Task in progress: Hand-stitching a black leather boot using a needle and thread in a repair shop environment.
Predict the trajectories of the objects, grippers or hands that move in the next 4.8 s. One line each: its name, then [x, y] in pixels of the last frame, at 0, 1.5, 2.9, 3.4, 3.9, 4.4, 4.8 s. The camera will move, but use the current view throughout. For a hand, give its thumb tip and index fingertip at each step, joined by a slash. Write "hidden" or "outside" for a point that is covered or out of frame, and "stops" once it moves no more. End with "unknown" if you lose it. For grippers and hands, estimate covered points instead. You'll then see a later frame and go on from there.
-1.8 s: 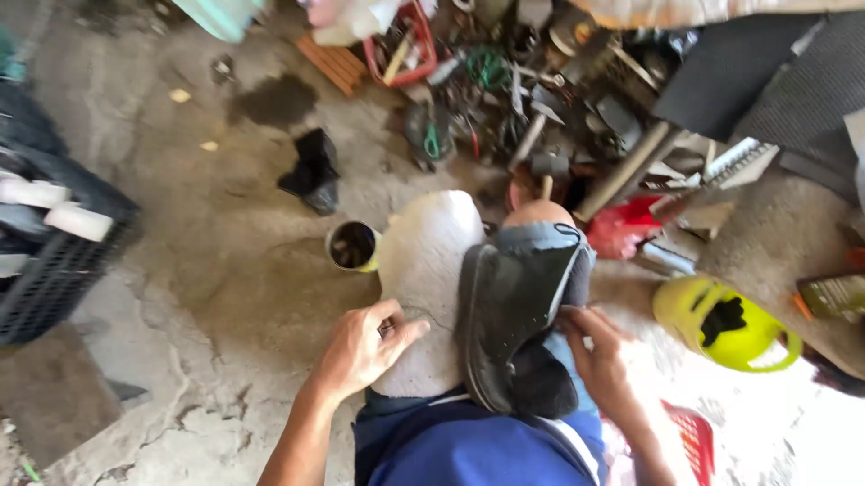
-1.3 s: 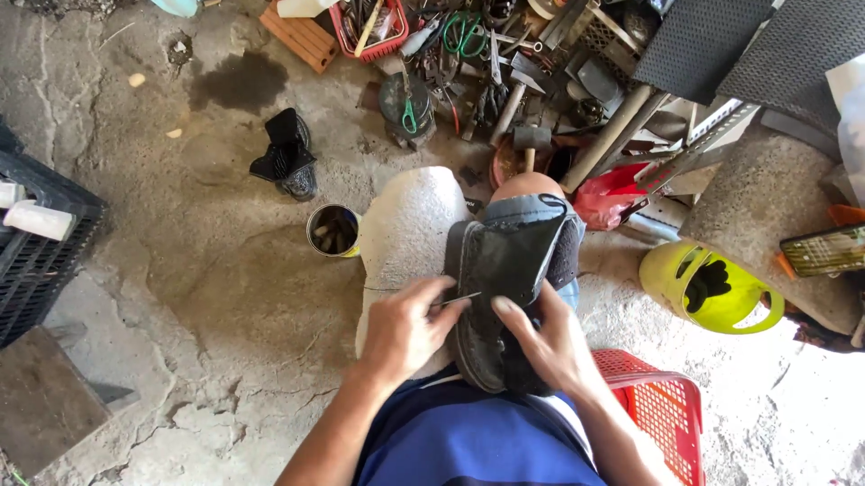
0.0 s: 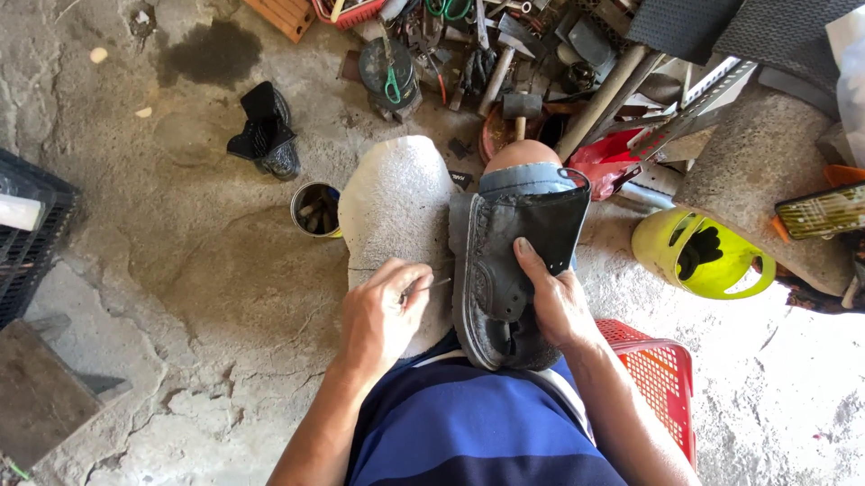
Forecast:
black leather boot: [514, 273] [498, 267] stops
stitching awl needle: [422, 288] hidden [439, 277] [450, 270] [446, 271] [445, 264] [452, 262]
left hand: [423, 280]/[432, 273] [365, 276]/[368, 249] [417, 316]/[432, 277] [422, 297]/[451, 270] [425, 292]/[455, 268] [428, 277]/[445, 266] [437, 272]/[446, 268]
right hand: [513, 231]/[513, 246] [528, 284]/[529, 261] [475, 275]/[478, 273] [472, 275]/[471, 263] [468, 278]/[465, 274] [544, 282]/[538, 262] [570, 316]/[554, 323]

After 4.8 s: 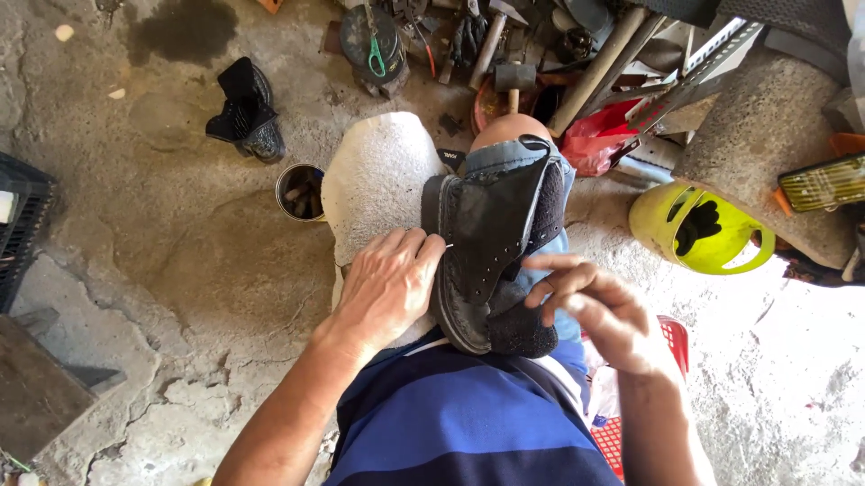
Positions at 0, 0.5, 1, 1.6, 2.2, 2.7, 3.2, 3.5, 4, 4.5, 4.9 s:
stitching awl needle: [443, 247] [444, 248] [413, 248] [428, 256] [445, 254] [446, 250] [448, 247] [454, 249] [449, 248] [450, 249] [435, 253]
left hand: [428, 258]/[438, 254] [437, 255]/[436, 258] [438, 261]/[393, 261] [406, 275]/[419, 256] [413, 283]/[439, 259] [418, 286]/[447, 260] [413, 260]/[452, 247] [420, 261]/[454, 255] [418, 261]/[455, 251] [437, 253]/[448, 252] [446, 259]/[424, 254]
right hand: [567, 302]/[550, 310] [489, 264]/[492, 269] [484, 268]/[487, 265] [508, 283]/[487, 244] [483, 258]/[485, 283] [484, 265]/[484, 282] [539, 263]/[540, 231] [544, 264]/[536, 247] [570, 281]/[557, 282] [499, 265]/[493, 269] [491, 263]/[487, 260]

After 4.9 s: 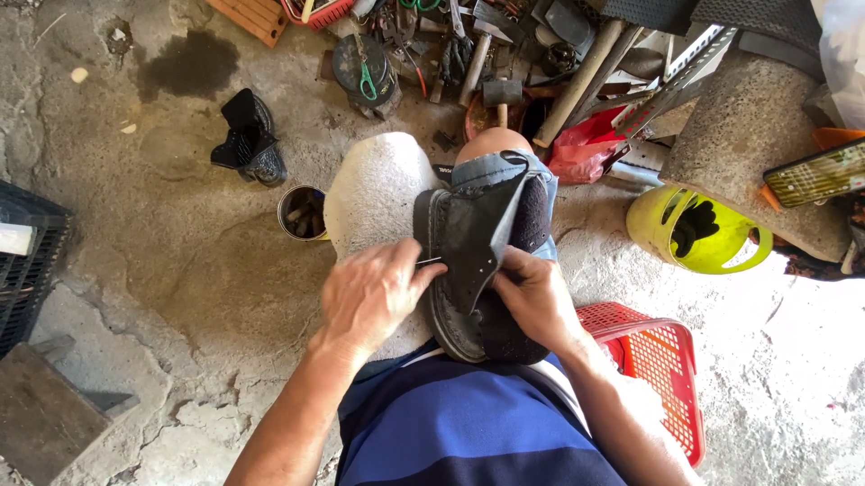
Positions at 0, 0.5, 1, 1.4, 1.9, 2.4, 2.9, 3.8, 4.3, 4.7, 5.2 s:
stitching awl needle: [424, 262] [359, 294] [363, 294] [415, 278] [396, 319] [431, 325] [424, 268] [425, 290] [425, 303] [431, 311] [374, 291]
left hand: [434, 266]/[414, 263] [387, 296]/[362, 308] [392, 294]/[390, 309] [419, 269]/[426, 263] [426, 306]/[414, 320] [442, 316]/[431, 319] [405, 257]/[414, 239] [285, 309]/[276, 287] [415, 285]/[431, 269] [417, 287]/[437, 264] [373, 306]/[380, 274]
right hand: [479, 269]/[475, 266] [517, 268]/[509, 263] [571, 271]/[568, 300] [467, 285]/[477, 259] [459, 247]/[464, 244] [478, 270]/[479, 287] [468, 255]/[464, 283] [564, 276]/[560, 270] [520, 289]/[525, 300] [554, 261]/[559, 299] [457, 288]/[473, 296]

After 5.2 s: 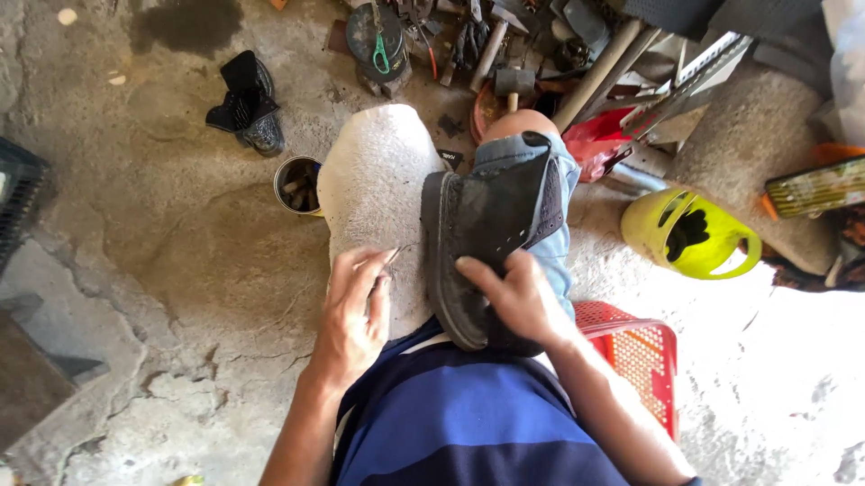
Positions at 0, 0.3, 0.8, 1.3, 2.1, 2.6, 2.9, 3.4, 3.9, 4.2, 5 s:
black leather boot: [487, 248] [510, 246] [507, 247] [505, 248] [477, 241] [484, 245] stops
stitching awl needle: [385, 265] [376, 292] [476, 267] [479, 257] [454, 250] [441, 246] [444, 247] [445, 245] [449, 245] [438, 246] [389, 265]
left hand: [383, 280]/[394, 247] [385, 301]/[382, 256] [446, 300]/[469, 268] [444, 294]/[471, 259] [424, 266]/[450, 247] [420, 260]/[439, 244] [420, 259]/[440, 253] [414, 256]/[432, 256] [445, 247]/[440, 252] [444, 248]/[429, 254] [413, 265]/[394, 283]
right hand: [466, 269]/[481, 280] [506, 268]/[495, 275] [502, 265]/[494, 280] [501, 265]/[496, 291] [473, 254]/[463, 267] [586, 244]/[558, 245] [541, 258]/[539, 241] [556, 278]/[539, 279] [487, 260]/[487, 259] [492, 259]/[485, 244] [475, 253]/[498, 294]

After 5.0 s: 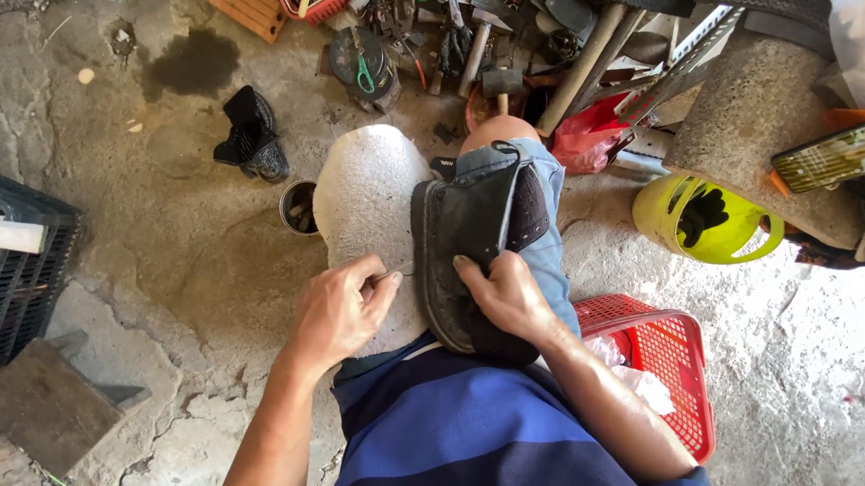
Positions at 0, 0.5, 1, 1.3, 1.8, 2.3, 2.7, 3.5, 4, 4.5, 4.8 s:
stitching awl needle: [374, 281] [403, 275] [345, 288] [374, 273] [383, 283] [397, 312] [418, 307] [410, 296] [418, 267] [303, 313] [99, 381]
left hand: [397, 279]/[381, 298] [412, 275]/[419, 274] [371, 276]/[374, 270] [387, 267]/[387, 245] [418, 281]/[427, 260] [413, 287]/[419, 277] [422, 278]/[418, 269] [426, 273]/[420, 271] [416, 251]/[415, 223] [292, 316]/[291, 304] [118, 323]/[94, 322]
right hand: [463, 261]/[489, 299] [466, 253]/[477, 291] [504, 283]/[511, 284] [533, 284]/[533, 291] [500, 290]/[509, 249] [446, 243]/[445, 270] [472, 247]/[467, 274] [466, 242]/[461, 269] [469, 238]/[461, 266] [464, 291]/[495, 292] [567, 284]/[567, 279]

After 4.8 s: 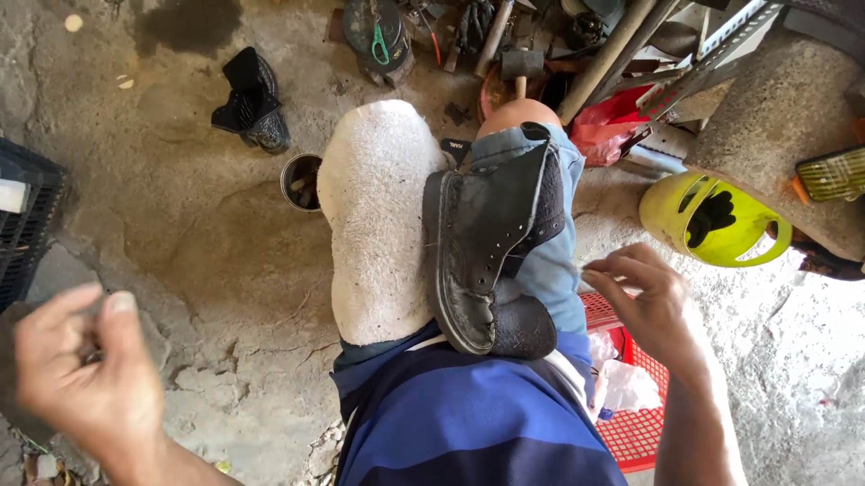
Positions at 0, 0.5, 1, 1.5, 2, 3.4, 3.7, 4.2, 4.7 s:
stitching awl needle: [95, 355] [437, 289] [454, 310] [458, 320] [393, 278] [454, 262] [451, 262] [446, 260] [441, 259]
left hand: [116, 295]/[90, 292] [432, 270]/[440, 254] [446, 276]/[459, 260] [449, 279]/[462, 263] [410, 279]/[404, 257] [430, 301]/[444, 266] [428, 285]/[457, 259] [434, 267]/[461, 244] [423, 264]/[426, 271]
right hand: [587, 280]/[587, 275] [501, 269]/[507, 270] [515, 289]/[531, 312] [578, 295]/[591, 331] [482, 274]/[491, 276] [484, 269]/[486, 258] [478, 260]/[478, 254] [492, 268]/[496, 243] [519, 259]/[515, 244]

